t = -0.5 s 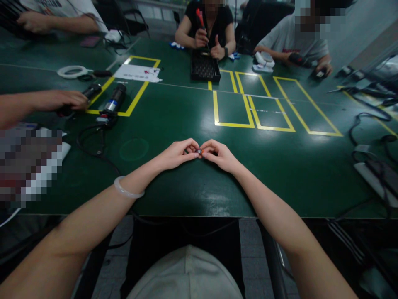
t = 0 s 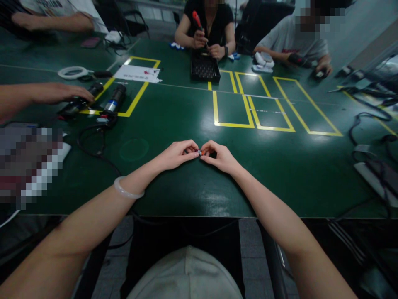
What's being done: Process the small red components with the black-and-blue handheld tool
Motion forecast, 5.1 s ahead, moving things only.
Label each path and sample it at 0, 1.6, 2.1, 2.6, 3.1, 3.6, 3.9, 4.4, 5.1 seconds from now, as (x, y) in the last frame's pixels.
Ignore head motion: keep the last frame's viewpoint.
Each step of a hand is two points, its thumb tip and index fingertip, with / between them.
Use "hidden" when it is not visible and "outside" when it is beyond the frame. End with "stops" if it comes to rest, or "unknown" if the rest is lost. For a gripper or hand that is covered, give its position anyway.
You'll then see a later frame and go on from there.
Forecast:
black-and-blue corded handheld tool: (113, 105) (116, 105) (160, 116) (198, 135) stops
left hand: (199, 155)/(198, 153) (127, 123)/(111, 114) (167, 137)/(158, 120) (198, 160)/(195, 137) (200, 161)/(197, 140) stops
right hand: (201, 159)/(202, 153) (203, 156)/(203, 153) (203, 156)/(203, 153) (206, 155)/(207, 152) (205, 157)/(206, 154) (204, 156)/(204, 153) (205, 155)/(204, 153) (210, 156)/(204, 153) (210, 156)/(203, 153)

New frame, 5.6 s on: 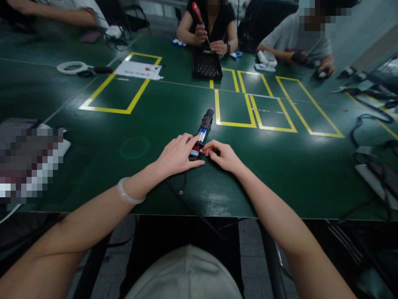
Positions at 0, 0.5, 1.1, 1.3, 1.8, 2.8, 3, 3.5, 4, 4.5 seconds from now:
black-and-blue corded handheld tool: (203, 135) (203, 135) (203, 135) (203, 135) (202, 134) (125, 101) stops
small red component: (202, 151) (203, 151) (203, 151) (203, 152) (202, 151) (140, 121) (129, 116) (124, 110) (159, 132) (199, 157)
left hand: (202, 161)/(200, 138) (202, 160)/(200, 138) (202, 160)/(199, 137) (202, 158)/(199, 136) (204, 152)/(200, 134) (133, 113)/(123, 106) (134, 115)/(126, 109) (130, 111)/(126, 109) (197, 151)/(202, 136) (201, 154)/(206, 143)
right hand: (212, 155)/(205, 152) (212, 155)/(205, 152) (211, 154)/(204, 152) (211, 154)/(203, 152) (210, 155)/(202, 150) (211, 152)/(206, 148) (211, 152)/(205, 148) (210, 152)/(206, 149) (204, 158)/(200, 150) (200, 163)/(199, 158)

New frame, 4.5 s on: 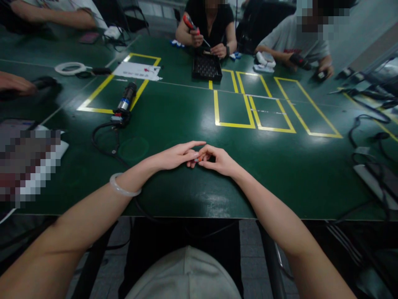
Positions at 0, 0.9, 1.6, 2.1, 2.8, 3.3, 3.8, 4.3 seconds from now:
black-and-blue corded handheld tool: (125, 104) (125, 104) (125, 104) (125, 104) (125, 104) (125, 104) (124, 104) (133, 107)
small red component: (198, 159) (200, 153) stops
left hand: (200, 155)/(206, 144) (199, 159)/(200, 154) (200, 154)/(198, 155) (200, 158)/(199, 152) (200, 156)/(199, 154) (174, 129)/(173, 126) (132, 124)/(117, 114) (143, 128)/(128, 113)
right hand: (199, 164)/(198, 160) (201, 156)/(203, 155) (202, 157)/(203, 152) (202, 156)/(202, 153) (203, 158)/(203, 153) (208, 156)/(205, 151) stops

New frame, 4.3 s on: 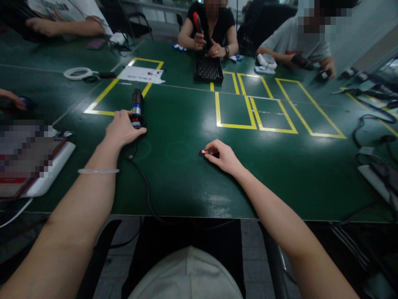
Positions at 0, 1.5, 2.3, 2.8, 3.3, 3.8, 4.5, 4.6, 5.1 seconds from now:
black-and-blue corded handheld tool: (137, 109) (202, 137) (204, 134) (187, 126) (138, 106) (124, 104) stops
small red component: (203, 153) (203, 153) (203, 151) (187, 140) hidden hidden (123, 115) (121, 114) (137, 118)
left hand: (147, 129)/(133, 115) (200, 163)/(200, 141) (203, 153)/(202, 136) (188, 141)/(186, 125) (143, 117)/(134, 108) (130, 113)/(123, 113) (128, 118)/(119, 114) (126, 117)/(117, 113) (125, 116)/(115, 111)
right hand: (207, 156)/(206, 152) (206, 155)/(205, 154) (210, 152)/(206, 148) stops

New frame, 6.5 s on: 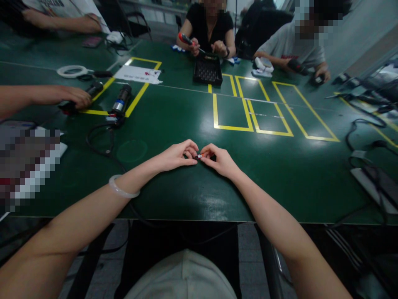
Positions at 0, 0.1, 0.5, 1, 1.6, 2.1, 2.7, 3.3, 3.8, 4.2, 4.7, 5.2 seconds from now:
black-and-blue corded handheld tool: (120, 105) (120, 105) (120, 105) (120, 105) (120, 105) (120, 105) (120, 105) (121, 105) (121, 105) (142, 112) (173, 124) (198, 139)
left hand: (198, 163)/(198, 152) (198, 163)/(197, 155) (200, 158)/(198, 158) (200, 158)/(196, 162) (199, 158)/(199, 157) (199, 157)/(198, 160) (194, 151)/(195, 154) unknown

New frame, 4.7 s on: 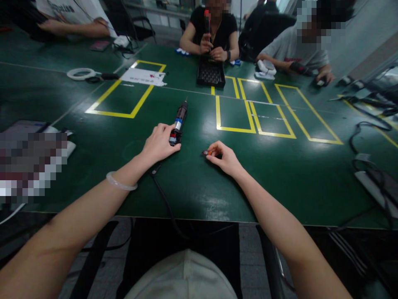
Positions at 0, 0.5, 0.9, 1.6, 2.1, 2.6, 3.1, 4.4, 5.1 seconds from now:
black-and-blue corded handheld tool: (178, 125) (201, 140) (204, 140) (205, 139) (201, 138) (159, 115) (126, 106) (129, 106) (129, 106)
small red component: (206, 154) (205, 154) (203, 156) (203, 156) (197, 152) (159, 126) (125, 118) (189, 145) (201, 159)
left hand: (180, 145)/(176, 127) (199, 163)/(200, 142) (201, 163)/(201, 143) (203, 158)/(200, 140) (197, 154)/(196, 136) (163, 128)/(155, 115) (131, 120)/(122, 109) (188, 146)/(192, 138) (200, 163)/(200, 154)
right hand: (207, 158)/(209, 153) (205, 159)/(208, 155) (204, 160)/(205, 157) (208, 158)/(201, 157) (211, 156)/(205, 150) (213, 155)/(208, 149) (212, 155)/(208, 150) (208, 159)/(204, 152) (203, 162)/(202, 159)

